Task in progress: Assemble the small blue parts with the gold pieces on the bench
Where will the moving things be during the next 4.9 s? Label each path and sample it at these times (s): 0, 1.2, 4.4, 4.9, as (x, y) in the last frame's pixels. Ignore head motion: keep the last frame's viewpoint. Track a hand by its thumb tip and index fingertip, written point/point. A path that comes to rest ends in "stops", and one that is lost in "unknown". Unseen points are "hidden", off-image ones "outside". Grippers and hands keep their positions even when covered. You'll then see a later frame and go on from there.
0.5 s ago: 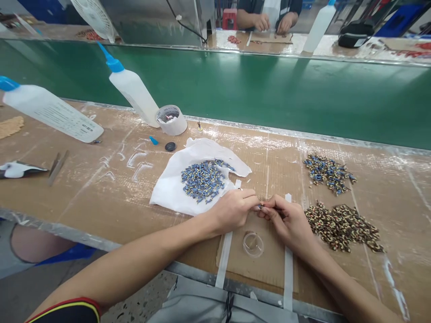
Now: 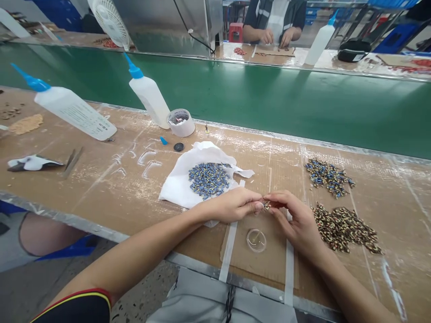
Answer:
left hand: (263, 208)/(253, 215) (250, 210)/(255, 215) (264, 216)/(264, 220) (254, 208)/(255, 212)
right hand: (272, 209)/(266, 202) (267, 211)/(272, 220) (269, 211)/(267, 208) (268, 208)/(267, 215)

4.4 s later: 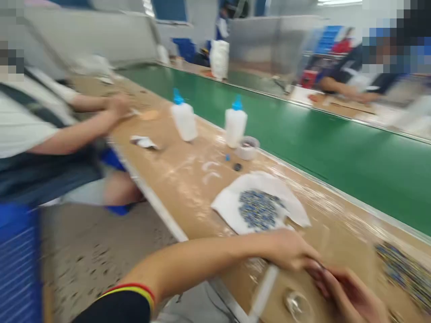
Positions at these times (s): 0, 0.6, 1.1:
left hand: (318, 274)/(314, 278) (302, 258)/(303, 262) (303, 256)/(303, 260)
right hand: (325, 272)/(320, 267) (322, 267)/(318, 275) (323, 261)/(320, 270)

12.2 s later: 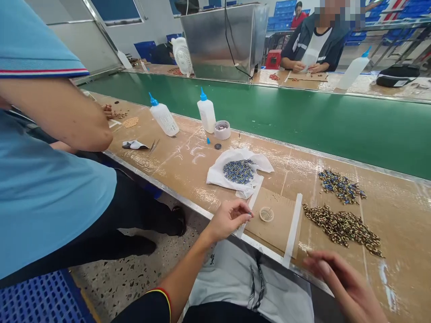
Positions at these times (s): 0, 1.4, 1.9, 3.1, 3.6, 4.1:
small blue part: (252, 215) (265, 224) (267, 226) (267, 225) hidden hidden
thin wooden glue stick: hidden (279, 209) (276, 219) (279, 213) (300, 207) hidden
left hand: (252, 217)/(251, 215) (264, 226)/(266, 226) (266, 228)/(269, 229) (265, 228)/(267, 228) (262, 225)/(265, 224) (261, 224)/(263, 224)
right hand: (310, 255)/(302, 248) (288, 208)/(286, 209) (285, 218)/(285, 218) (286, 216)/(285, 214) (302, 209)/(301, 201) (332, 193)/(328, 194)

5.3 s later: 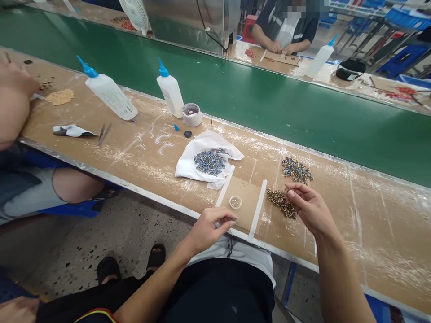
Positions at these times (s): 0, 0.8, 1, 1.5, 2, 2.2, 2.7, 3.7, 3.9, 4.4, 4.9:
small blue part: hidden (264, 226) (263, 227) (258, 233) (255, 235) (255, 232) (254, 235) (259, 238) (258, 245) (255, 253) (253, 254)
small gold piece: (287, 190) (268, 225) (267, 227) (262, 233) (258, 235) (258, 231) (258, 235) (262, 239) (261, 246) (258, 254) (257, 253)
left hand: (234, 221)/(237, 221) (264, 230)/(265, 231) (262, 230)/(262, 233) (255, 227)/(252, 237) (252, 231)/(249, 242) (254, 233)/(251, 238) (257, 234)/(250, 247) (253, 239)/(251, 250) (247, 245)/(248, 257) (245, 251)/(244, 261) (258, 252)/(246, 276)
right hand: (288, 192)/(287, 189) (271, 232)/(270, 225) (270, 233)/(270, 227) (266, 238)/(267, 241) (259, 238)/(261, 247) (260, 235)/(260, 235) (262, 240)/(259, 231) (263, 242)/(264, 245) (262, 251)/(265, 259) (258, 256)/(263, 267) (262, 257)/(256, 250)

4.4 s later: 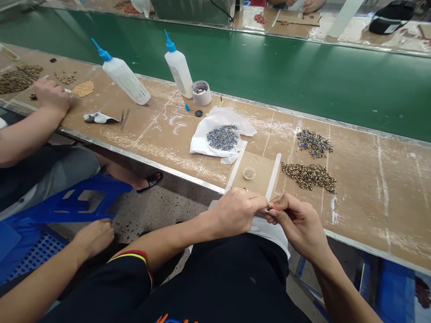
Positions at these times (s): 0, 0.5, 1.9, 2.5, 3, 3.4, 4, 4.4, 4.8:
small blue part: (266, 209) (264, 206) (267, 213) (267, 212) (271, 218) (295, 186) hidden hidden hidden
small gold piece: (269, 208) (268, 207) (270, 212) (270, 214) (276, 218) (300, 187) hidden hidden hidden
left hand: (257, 208)/(256, 216) (269, 202)/(258, 225) (255, 214)/(258, 221) (267, 217)/(262, 231) (275, 210)/(269, 241) (227, 151)/(225, 158) (219, 147)/(220, 143) (219, 143)/(219, 142) (215, 142)/(215, 142)
right hand: (270, 210)/(275, 219) (274, 210)/(267, 203) (271, 215)/(276, 224) (278, 216)/(273, 210) (277, 222)/(273, 217) (301, 191)/(297, 188) (325, 145)/(322, 146) (327, 145)/(324, 147) (311, 150)/(310, 150)

